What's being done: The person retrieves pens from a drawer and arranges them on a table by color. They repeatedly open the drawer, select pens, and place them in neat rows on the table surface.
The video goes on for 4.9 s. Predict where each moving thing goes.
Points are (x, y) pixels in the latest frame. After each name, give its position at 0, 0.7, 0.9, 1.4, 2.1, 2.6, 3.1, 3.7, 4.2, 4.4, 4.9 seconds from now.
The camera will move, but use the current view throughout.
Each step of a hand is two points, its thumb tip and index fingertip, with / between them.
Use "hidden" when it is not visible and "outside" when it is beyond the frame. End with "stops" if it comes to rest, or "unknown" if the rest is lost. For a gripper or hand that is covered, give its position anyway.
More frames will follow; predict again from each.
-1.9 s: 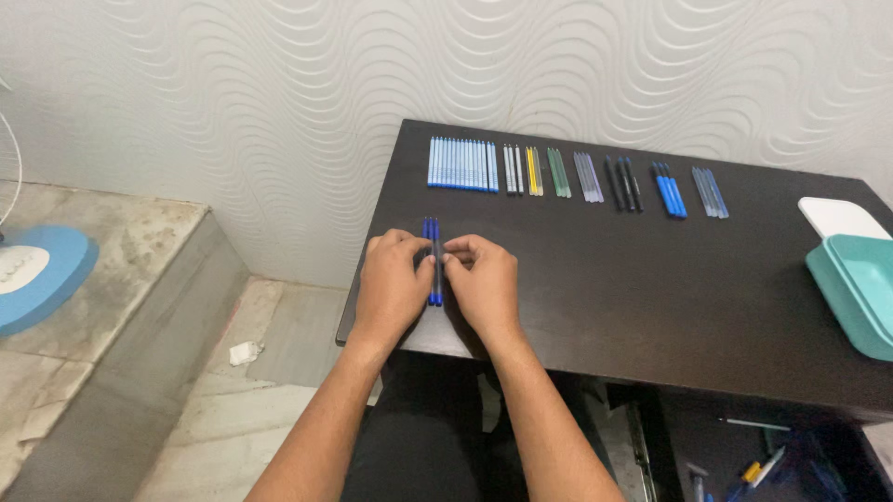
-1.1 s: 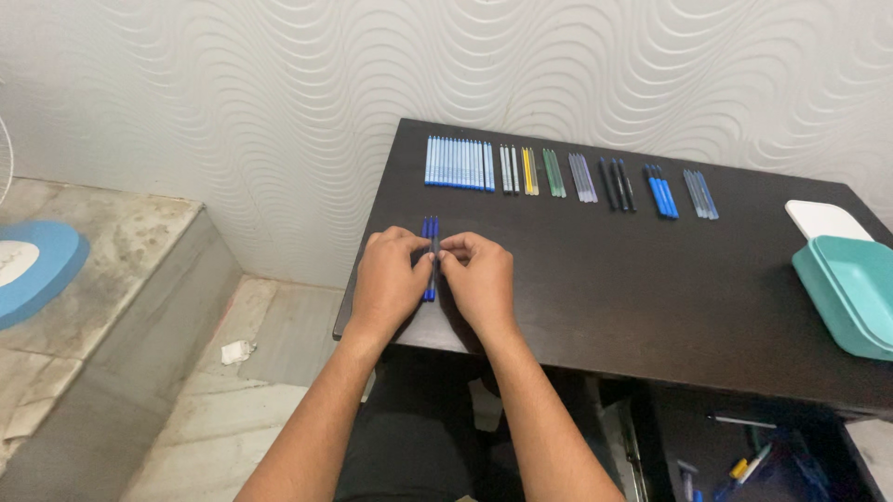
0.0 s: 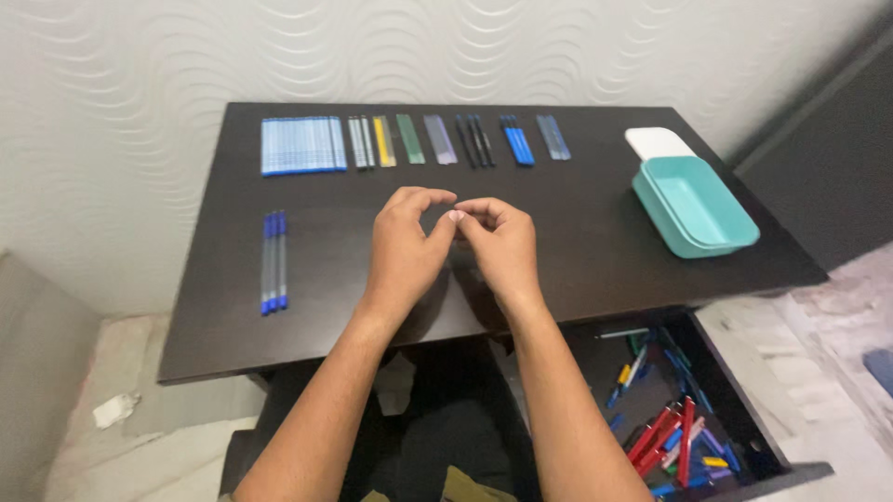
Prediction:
bunch of red pencils: (666, 436) (666, 436) (666, 436) (666, 436) (661, 423) (662, 412) (666, 402) (680, 415) (657, 404) (653, 402) (670, 402)
left hand: (450, 214)/(448, 199) (694, 296)/(702, 287) (721, 336)/(726, 329) (657, 389)/(656, 387) (639, 401)/(639, 396) (619, 379)/(629, 367) (611, 365)/(622, 356) (613, 351)/(615, 349) (617, 346)/(620, 351) stops
right hand: (458, 212)/(453, 210) (706, 287)/(699, 282) (730, 317)/(723, 313) (656, 397)/(661, 394) (627, 406)/(637, 391) (631, 412)/(664, 399) (608, 434)/(603, 425) (665, 416)/(681, 405) (666, 412)/(661, 401) (656, 416)/(646, 403) (608, 437)/(603, 438)

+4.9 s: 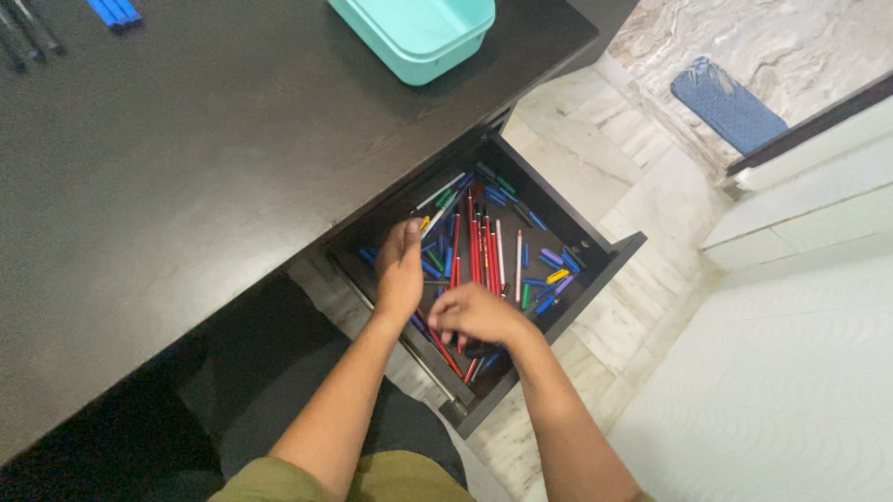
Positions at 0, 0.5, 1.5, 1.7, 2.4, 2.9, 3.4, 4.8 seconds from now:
bunch of red pencils: (479, 262) (474, 251) (459, 240) (469, 233) (478, 248) (482, 252) (479, 250) (482, 268)
left hand: (411, 223)/(419, 221) (411, 225)/(419, 224) (419, 225)/(426, 226) (444, 253)/(437, 236) (453, 288)/(466, 269) (445, 284)/(454, 271) (444, 280)/(458, 261) (442, 288)/(451, 280)
right hand: (435, 324)/(433, 326) (472, 290)/(464, 282) (516, 260)/(542, 241) (488, 274)/(526, 234) (477, 284)/(476, 248) (493, 264)/(489, 249) (488, 262)/(476, 245) (483, 262)/(484, 252)

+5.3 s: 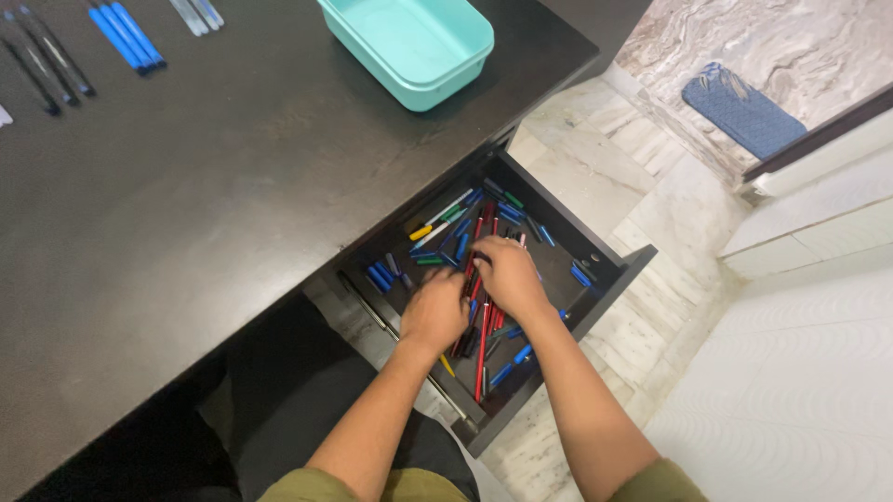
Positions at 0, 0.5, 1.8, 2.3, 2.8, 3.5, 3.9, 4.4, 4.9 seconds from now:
clear pen with blue ends: hidden hidden (544, 212) (218, 129) outside outside outside outside outside
bunch of red pencils: (486, 286) (485, 299) (497, 316) (497, 316) (497, 316) hidden hidden hidden hidden
left hand: (462, 300)/(463, 287) (446, 287)/(446, 261) (525, 247)/(523, 238) (199, 219)/(190, 224) outside outside outside outside outside
right hand: (478, 262)/(472, 247) (470, 262)/(460, 244) (549, 201)/(535, 195) (227, 126)/(225, 92) outside outside outside outside outside

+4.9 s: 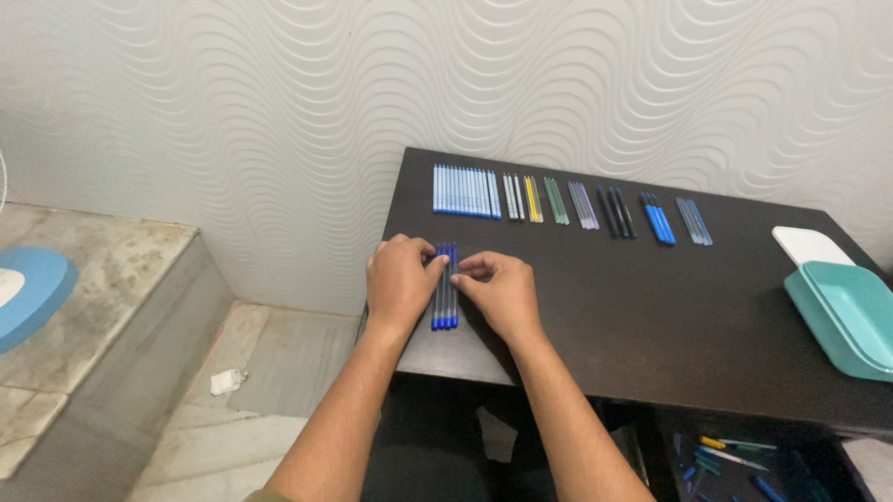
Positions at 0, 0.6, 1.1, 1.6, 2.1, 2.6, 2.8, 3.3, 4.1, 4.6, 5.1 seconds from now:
left hand: (444, 259)/(430, 254) (446, 258)/(432, 254) (445, 258)/(432, 254) (445, 258)/(432, 255) (443, 259)/(432, 253) (444, 258)/(431, 251) (443, 259)/(431, 251) (445, 258)/(431, 251) (447, 257)/(425, 243) (435, 243)/(421, 231) (557, 250)/(551, 234)
right hand: (456, 278)/(463, 268) (450, 281)/(460, 265) (452, 281)/(461, 267) (450, 283)/(460, 268) (449, 282)/(458, 271) (452, 283)/(457, 269) (452, 284)/(458, 269) (451, 286)/(458, 267) (450, 284)/(458, 267) (455, 282)/(460, 267) (556, 284)/(555, 279)

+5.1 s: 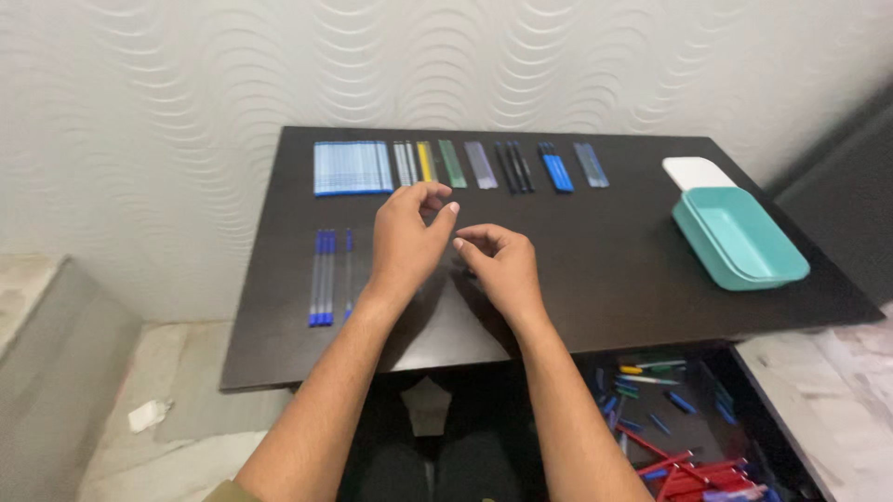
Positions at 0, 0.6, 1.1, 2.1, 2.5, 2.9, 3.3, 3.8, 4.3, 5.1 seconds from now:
green pen: hidden hidden hidden hidden hidden hidden hidden hidden (697, 450) (822, 394)
bunch of red pencils: (698, 478) (698, 478) (698, 478) (707, 464) (690, 434) (684, 442) (688, 444) (670, 432) stops
left hand: (452, 206)/(445, 190) (718, 297)/(714, 287) (764, 420)/(764, 408) (680, 463)/(682, 449) (678, 455)/(666, 421) (660, 432)/(670, 414) (680, 440)/(688, 438) (681, 462)/(679, 459) (680, 467)/(674, 466) (805, 418)/(792, 417)
right hand: (458, 242)/(459, 237) (701, 297)/(693, 291) (751, 424)/(748, 412) (676, 467)/(717, 450) (675, 455)/(686, 432) (709, 454)/(716, 433) (677, 471)/(680, 501) (674, 469)/(695, 486) (694, 458)/(688, 474) (805, 415)/(799, 418)

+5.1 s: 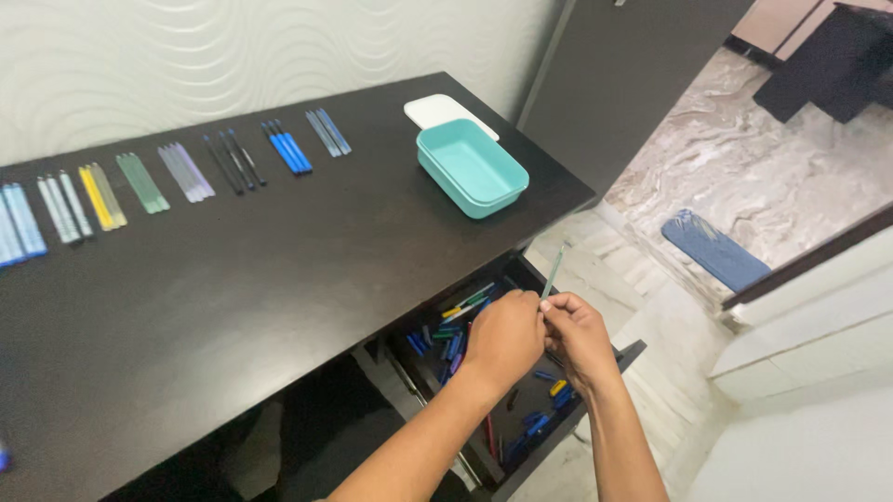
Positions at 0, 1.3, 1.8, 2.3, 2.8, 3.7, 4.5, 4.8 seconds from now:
green pen: (548, 283) (126, 285) (106, 321) (107, 319) (101, 325) (101, 326) (100, 340) (100, 340)
left hand: (539, 312)/(532, 315) (49, 368)/(57, 361) (47, 384)/(57, 366) (49, 382)/(61, 368) (55, 385)/(52, 364) (60, 390)/(45, 357) (250, 279)/(242, 258) (412, 239)/(411, 219)
right hand: (546, 303)/(544, 307) (74, 335)/(88, 321) (59, 354)/(79, 336) (69, 349)/(86, 338) (57, 352)/(74, 344) (53, 354)/(75, 346) (267, 255)/(264, 253) (420, 217)/(414, 218)

